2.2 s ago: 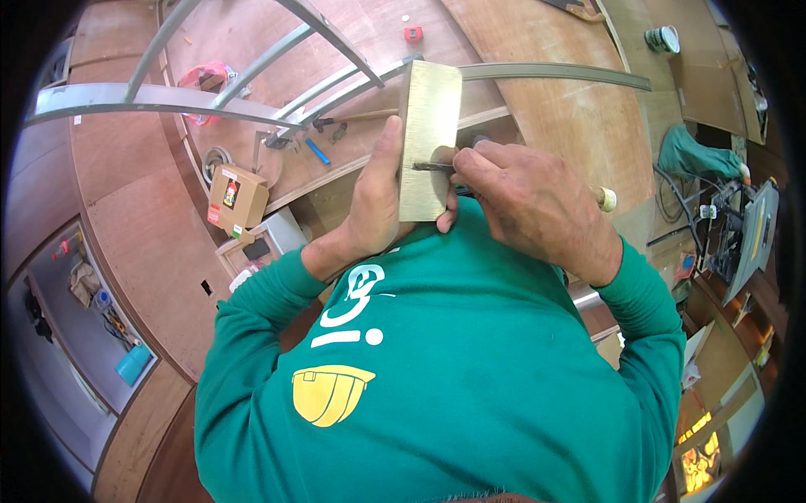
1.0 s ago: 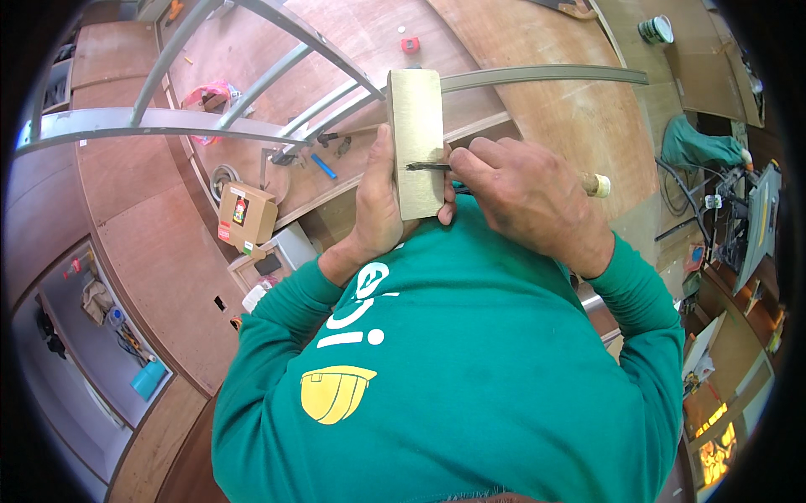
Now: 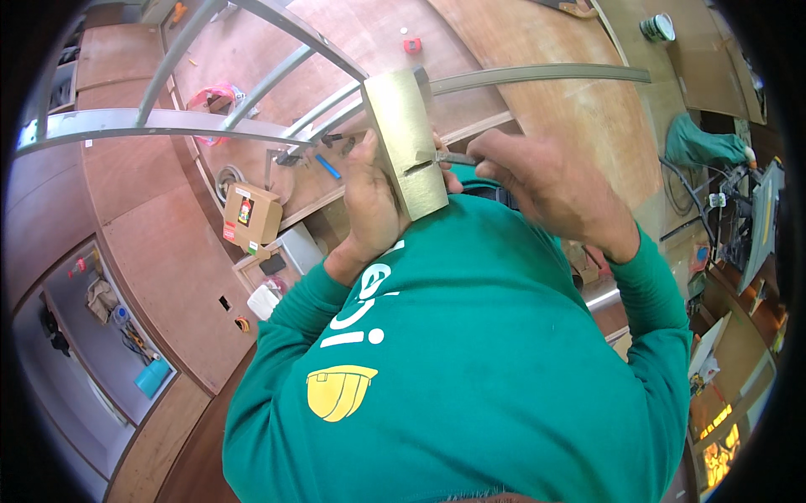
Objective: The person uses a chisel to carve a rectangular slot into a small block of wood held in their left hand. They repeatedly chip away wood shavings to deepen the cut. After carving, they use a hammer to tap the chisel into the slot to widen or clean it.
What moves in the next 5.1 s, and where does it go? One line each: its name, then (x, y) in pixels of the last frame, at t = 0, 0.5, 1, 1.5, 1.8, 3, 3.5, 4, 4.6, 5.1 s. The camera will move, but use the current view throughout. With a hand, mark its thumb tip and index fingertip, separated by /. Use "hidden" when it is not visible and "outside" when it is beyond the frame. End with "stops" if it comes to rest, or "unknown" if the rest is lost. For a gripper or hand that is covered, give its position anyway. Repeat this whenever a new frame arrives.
slotted wooden block with brass-coloured face: (404, 143) (410, 146) (408, 149) (395, 135) (394, 131) (394, 125) (407, 130) (406, 135) (415, 145) (417, 144)
narrow chisel with wooden handle: (516, 169) (496, 208) (492, 213) (500, 196) (503, 180) (487, 136) (502, 138) (488, 137) (493, 150) (493, 154)
left hand: (349, 122)/(435, 127) (354, 118)/(435, 116) (356, 122)/(431, 121) (336, 119)/(413, 102) (339, 112)/(416, 99) (340, 101)/(414, 94) (362, 103)/(421, 101) (366, 116)/(418, 109) (373, 120)/(432, 121) (370, 122)/(430, 122)
right hand: (494, 178)/(486, 159) (459, 197)/(463, 189) (460, 205)/(441, 180) (466, 185)/(464, 166) (468, 168)/(474, 159) (435, 122)/(453, 117) (450, 140)/(458, 137) (449, 148)/(444, 142) (453, 159)/(449, 155) (458, 159)/(451, 158)

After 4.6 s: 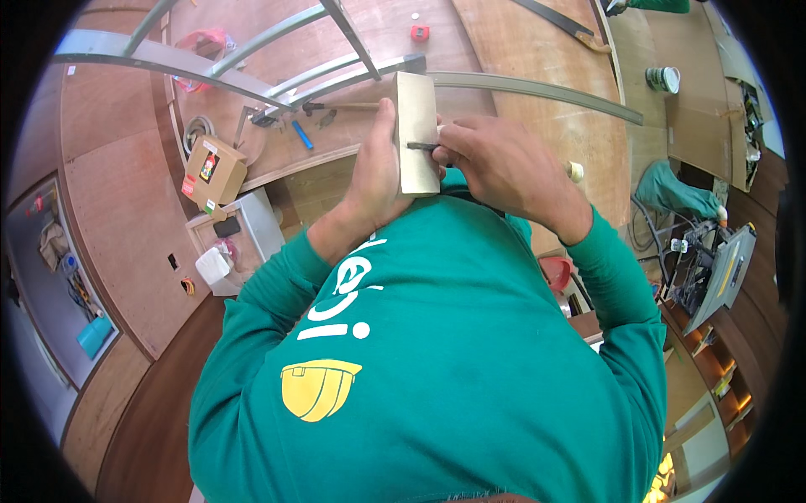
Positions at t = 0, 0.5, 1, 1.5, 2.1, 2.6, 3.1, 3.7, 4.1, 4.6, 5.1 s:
slotted wooden block with brass-coloured face: (417, 133) (420, 133) (417, 128) (416, 126) (387, 103) (359, 106) (332, 103) (343, 105) (305, 106) (290, 110) (304, 102)
narrow chisel with wooden handle: (496, 157) (496, 161) (496, 157) (503, 153) (524, 152) (470, 153) (432, 163) (440, 172) (480, 164) (432, 161) (443, 160)
left hand: (380, 97)/(440, 113) (377, 98)/(437, 114) (376, 94)/(437, 110) (380, 92)/(440, 107) (328, 75)/(411, 72) (356, 87)/(376, 74) (278, 95)/(348, 80) (284, 95)/(364, 75) (238, 108)/(314, 63) (234, 111)/(296, 74) (261, 94)/(308, 65)
right hand: (454, 157)/(450, 152) (460, 158)/(453, 155) (462, 155)/(450, 151) (456, 160)/(449, 151) (525, 90)/(504, 95) (454, 130)/(451, 138) (406, 152)/(415, 157) (413, 156)/(423, 159) (459, 134)/(458, 139) (390, 146)/(403, 142) (415, 131)/(424, 132)

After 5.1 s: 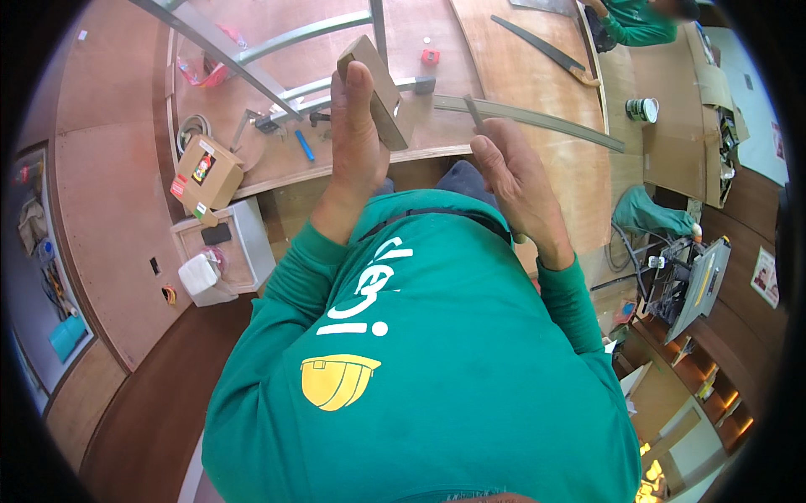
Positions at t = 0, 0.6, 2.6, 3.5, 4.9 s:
slotted wooden block with brass-coloured face: (377, 94) (504, 145) (480, 154) (502, 143) (455, 134)
narrow chisel with wooden handle: (496, 167) (584, 179) (550, 206) (556, 202) (569, 140)
left hand: (347, 73)/(377, 62) (486, 94)/(520, 127) (461, 115)/(497, 133) (496, 106)/(502, 131) (432, 103)/(468, 120)
right hand: (477, 138)/(477, 142) (561, 183)/(561, 174) (522, 201)/(531, 198) (525, 196)/(534, 191) (548, 121)/(555, 112)

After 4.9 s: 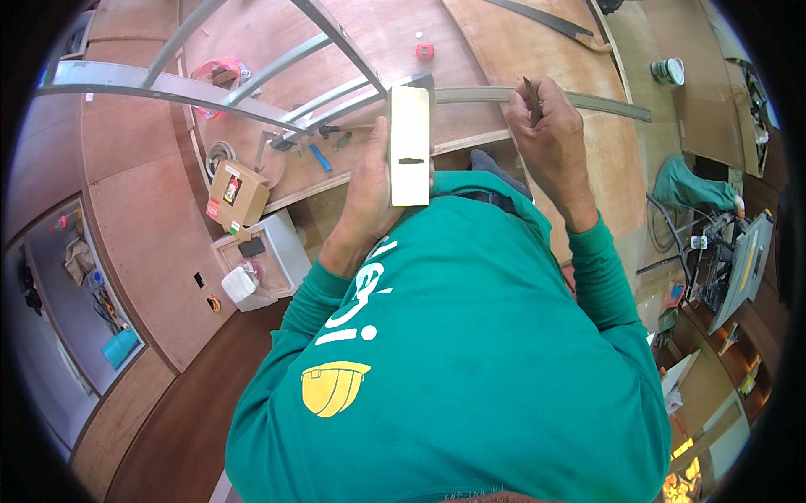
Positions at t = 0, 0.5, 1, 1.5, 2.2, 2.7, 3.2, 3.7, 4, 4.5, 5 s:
slotted wooden block with brass-coloured face: (409, 145) (382, 128) (361, 136) (322, 146) (394, 166) (416, 180) (419, 196) (424, 201) (422, 192) stops
narrow chisel with wooden handle: (539, 126) (535, 169) (520, 173) (452, 172) (469, 99) (502, 166) (510, 179) (503, 188) (506, 180) (512, 178) (527, 175)
left hand: (376, 120)/(424, 126) (359, 117)/(394, 100) (348, 132)/(376, 124) (309, 163)/(329, 123) (360, 118)/(411, 106) (366, 124)/(429, 137) (373, 129)/(428, 139) (389, 128)/(441, 140) (377, 123)/(431, 131) (383, 117)/(440, 128) (387, 115)/(439, 127)
right hand: (509, 108)/(517, 96) (517, 139)/(517, 137) (504, 143)/(500, 145) (401, 157)/(415, 152) (415, 89)/(416, 78) (458, 157)/(467, 156) (466, 179)/(479, 178) (473, 192)/(466, 181) (484, 187)/(477, 181) (486, 185)/(476, 175) (492, 187)/(479, 174)

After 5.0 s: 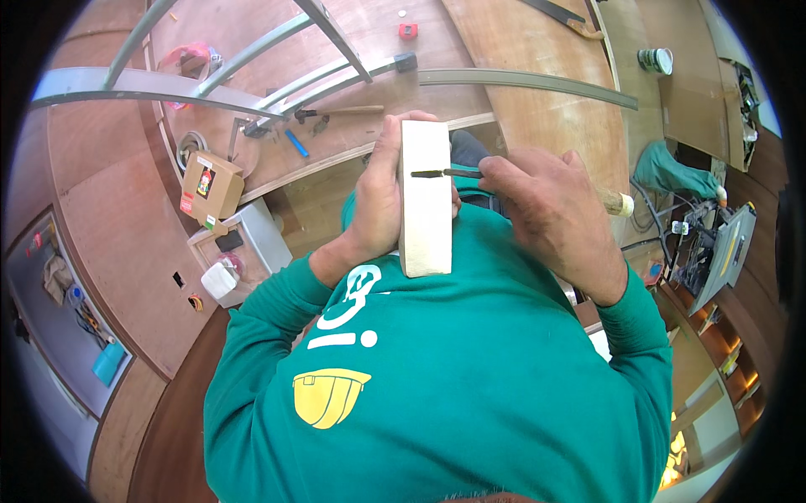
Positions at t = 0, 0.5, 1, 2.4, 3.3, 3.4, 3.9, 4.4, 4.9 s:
slotted wooden block with brass-coloured face: (426, 197) (434, 199) (437, 206) (434, 203) (437, 208) (438, 208) (433, 202) (399, 165) (408, 169)
narrow chisel with wooden handle: (538, 186) (524, 190) (529, 194) (529, 196) (528, 199) (532, 199) (541, 175) (540, 160) (525, 156)
left hand: (385, 114)/(442, 126) (388, 114)/(448, 124) (396, 119)/(456, 128) (392, 119)/(453, 129) (388, 119)/(455, 128) (394, 119)/(458, 129) (397, 111)/(460, 129) (369, 114)/(422, 123) (370, 121)/(426, 135)
right hand: (500, 196)/(488, 183) (492, 198)/(482, 185) (493, 202)/(481, 190) (493, 202)/(486, 194) (491, 205)/(484, 190) (493, 204)/(486, 190) (484, 192)/(486, 181) (505, 129)/(506, 129) (496, 134)/(493, 141)

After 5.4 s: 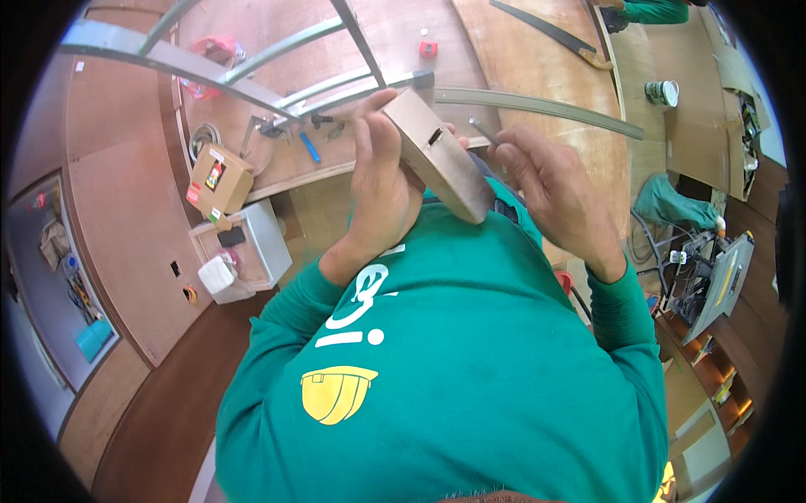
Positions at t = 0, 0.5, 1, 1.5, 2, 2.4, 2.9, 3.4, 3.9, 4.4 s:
slotted wooden block with brass-coloured face: (436, 153) (425, 201) (429, 190) (441, 187) (446, 189) (442, 180) (430, 171) (442, 184) (406, 173) (391, 226)
narrow chisel with wooden handle: (529, 176) (497, 234) (486, 238) (492, 237) (492, 245) (487, 237) (530, 170) (499, 154) (504, 138) (536, 184)
left hand: (376, 115)/(404, 89) (420, 245)/(405, 183) (417, 235)/(407, 168) (420, 230)/(416, 161) (423, 231)/(420, 164) (420, 220)/(417, 157) (435, 213)/(408, 157) (332, 124)/(417, 139) (330, 97)/(420, 100) (370, 274)/(384, 191)
right hand: (503, 151)/(502, 152) (469, 222)/(479, 214) (465, 240)/(472, 232) (470, 241)/(474, 230) (469, 239)/(472, 225) (458, 232)/(467, 226) (487, 132)/(491, 133) (450, 121)/(446, 141) (466, 90)/(457, 85) (519, 168)/(502, 144)

